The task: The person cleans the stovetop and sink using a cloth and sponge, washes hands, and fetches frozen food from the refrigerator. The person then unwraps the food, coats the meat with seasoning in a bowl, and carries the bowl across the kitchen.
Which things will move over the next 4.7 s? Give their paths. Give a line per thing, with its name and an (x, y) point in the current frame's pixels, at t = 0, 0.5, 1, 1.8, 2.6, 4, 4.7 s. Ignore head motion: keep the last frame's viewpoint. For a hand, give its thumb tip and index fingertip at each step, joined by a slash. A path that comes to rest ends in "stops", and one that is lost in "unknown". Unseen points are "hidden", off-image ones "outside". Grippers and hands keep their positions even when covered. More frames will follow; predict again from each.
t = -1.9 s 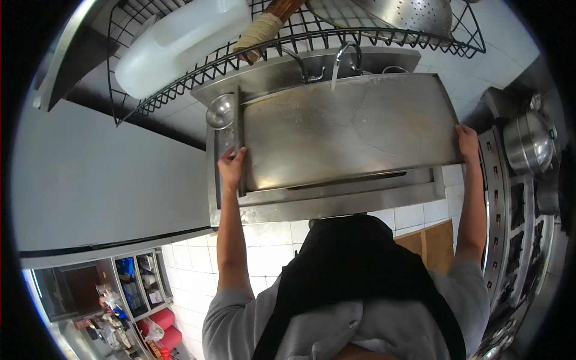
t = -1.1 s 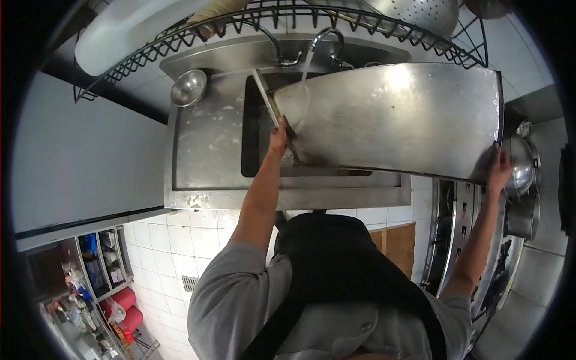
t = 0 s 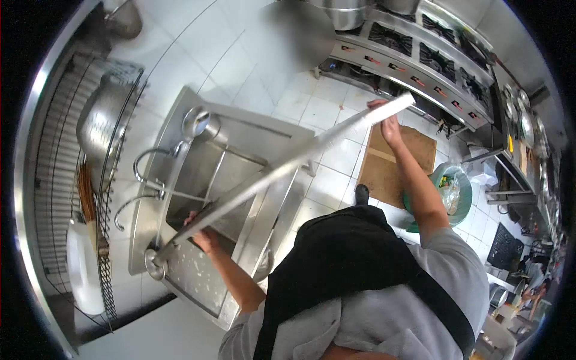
large steel drip tray: (292, 162) (378, 114) (382, 90) (310, 88) (330, 93) hidden hidden
green trash bin with plastic liner: (444, 196) (444, 196) (444, 196) (444, 196) (444, 196) (439, 207) (440, 180)
left hand: (190, 226)/(188, 213) (274, 107)/(263, 122) (310, 82)/(300, 94) (259, 106)/(260, 117) (294, 126)/(298, 134) (440, 177)/(430, 167) (422, 168)/(418, 164)
right hand: (380, 107)/(374, 102) (457, 107)/(452, 108) (452, 101)/(447, 100) (356, 75)/(353, 81) (356, 79)/(358, 82) (449, 231)/(445, 237) (444, 220)/(442, 222)

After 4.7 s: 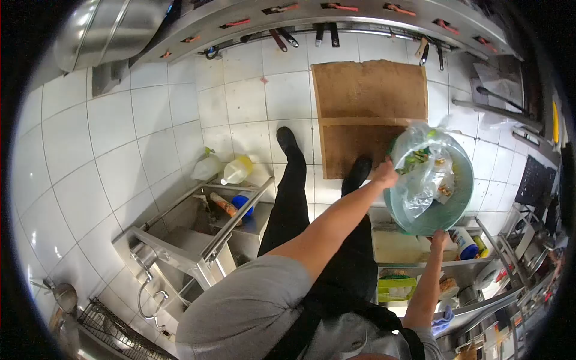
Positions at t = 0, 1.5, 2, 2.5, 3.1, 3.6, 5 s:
green trash bin with plastic liner: (428, 180) (169, 163) stops
left hand: (394, 171)/(387, 160) (216, 186)/(213, 180) (163, 290)/(169, 285) (161, 307)/(159, 305) (223, 326)/(227, 331) (202, 316)/(205, 319) (157, 307)/(152, 301)
right hand: (439, 223)/(438, 223) (370, 172)/(372, 170) (351, 106)/(362, 115) (320, 141)/(331, 145) (237, 223)/(239, 216) (223, 242)/(230, 238) (153, 305)/(155, 306)

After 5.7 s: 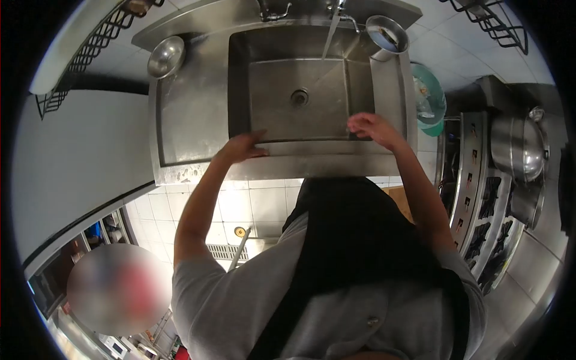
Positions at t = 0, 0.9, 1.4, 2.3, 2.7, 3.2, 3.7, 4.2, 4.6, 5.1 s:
blue cloth: hidden hidden hidden hidden (333, 333) (333, 333) (333, 333) (337, 337) (322, 357) outside
chrome faucet lever: (349, 20) (349, 20) (349, 20) (345, 18) (367, 24) (378, 32) hidden hidden hidden hidden
left hand: (265, 152)/(261, 132) (343, 23)/(340, 36) (295, 23)/(309, 28) (349, 11)/(355, 28) (367, 25)/(356, 29) (390, 87)/(380, 75) (451, 204)/(457, 188) (431, 216)/(428, 211) (441, 231)/(439, 226) (444, 265)/(443, 261)
right hand: (355, 122)/(349, 120) (372, 122)/(366, 123) (326, 26)/(319, 30) (368, 146)/(370, 141) (430, 199)/(432, 201) (413, 224)/(424, 219) (382, 285)/(385, 287) (333, 327)/(332, 334) (309, 356)/outside (398, 326)/(397, 327)

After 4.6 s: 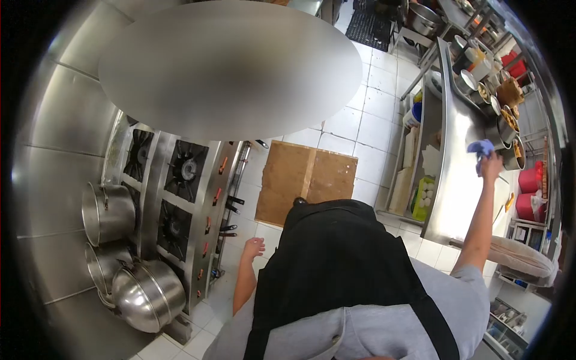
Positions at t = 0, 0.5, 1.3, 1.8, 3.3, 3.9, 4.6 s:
grey rag: hidden (257, 59) (272, 57) (275, 49) (188, 216) (197, 190) (151, 230)
yellow-handled knife: (272, 56) (272, 56) (270, 57) (287, 43) stops
left hand: (263, 237)/(262, 239) (252, 177)/(251, 180) (274, 57)/(266, 58) (273, 57)/(272, 56) (308, 272)/(310, 271) (287, 257)/(290, 254) (266, 233)/(268, 231)
right hand: (486, 155)/(491, 149) (352, 105)/(352, 97) (281, 56)/(275, 49) (296, 41)/(287, 36) (202, 217)/(196, 220) (207, 182)/(202, 186) (162, 227)/(159, 228)

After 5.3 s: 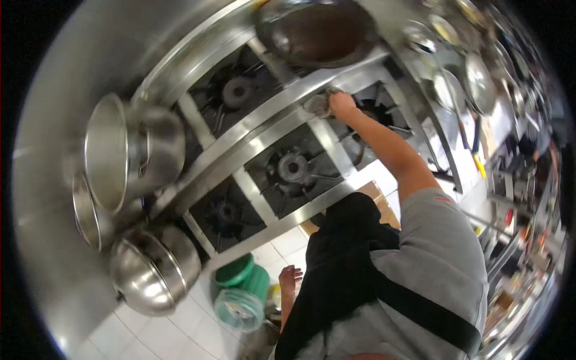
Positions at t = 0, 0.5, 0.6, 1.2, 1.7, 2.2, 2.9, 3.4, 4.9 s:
blue cloth: hidden (459, 318) (459, 318) (459, 318) (459, 318) (459, 318) (465, 290) (522, 198) (356, 1)
grey rag: (319, 103) (340, 214) (344, 219) (352, 230) (396, 215) (428, 223) (364, 227) (312, 199) (270, 65)
left hand: (290, 265)/(293, 263) (331, 202)/(338, 197) (335, 215)/(340, 213) (352, 222)/(347, 221) (402, 219)/(400, 212) (430, 220)/(431, 217) (359, 222)/(358, 218) (310, 200)/(305, 185) (267, 59)/(271, 62)
right hand: (334, 102)/(335, 101) (356, 227)/(349, 219) (373, 212)/(369, 202) (396, 162)/(398, 149) (428, 248)/(429, 245) (454, 321)/(455, 325) (471, 290)/(469, 285) (538, 222)/(538, 208) outside

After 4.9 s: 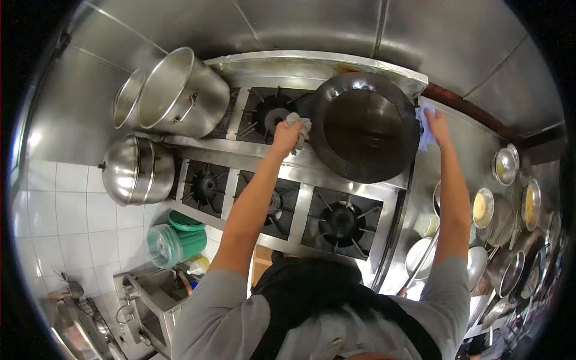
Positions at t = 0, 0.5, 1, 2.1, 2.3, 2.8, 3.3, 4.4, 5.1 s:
blue cloth: (425, 126) (414, 138) (336, 157) (222, 168) (221, 164) (227, 174) (365, 289) (374, 326) (374, 326)
grey rag: (299, 129) (273, 149) (204, 196) (166, 215) (162, 212) (161, 219) (154, 235) (366, 334) hidden
black wok with oil: (364, 127) (343, 145) (267, 179) (195, 190) (194, 187) (196, 188) (196, 188) hidden hidden
left hand: (300, 123)/(302, 127) (271, 141)/(275, 145) (203, 191)/(208, 192) (163, 209)/(165, 211) (160, 206)/(163, 205) (156, 214)/(162, 212) (147, 226)/(151, 229) (361, 331)/(372, 334) (358, 352)/(366, 355)
right hand: (425, 108)/(424, 111) (413, 122)/(412, 124) (337, 141)/(343, 146) (212, 158)/(222, 157) (212, 157)/(223, 155) (223, 173)/(235, 171) (368, 292)/(374, 290) outside (246, 356)/(246, 355)

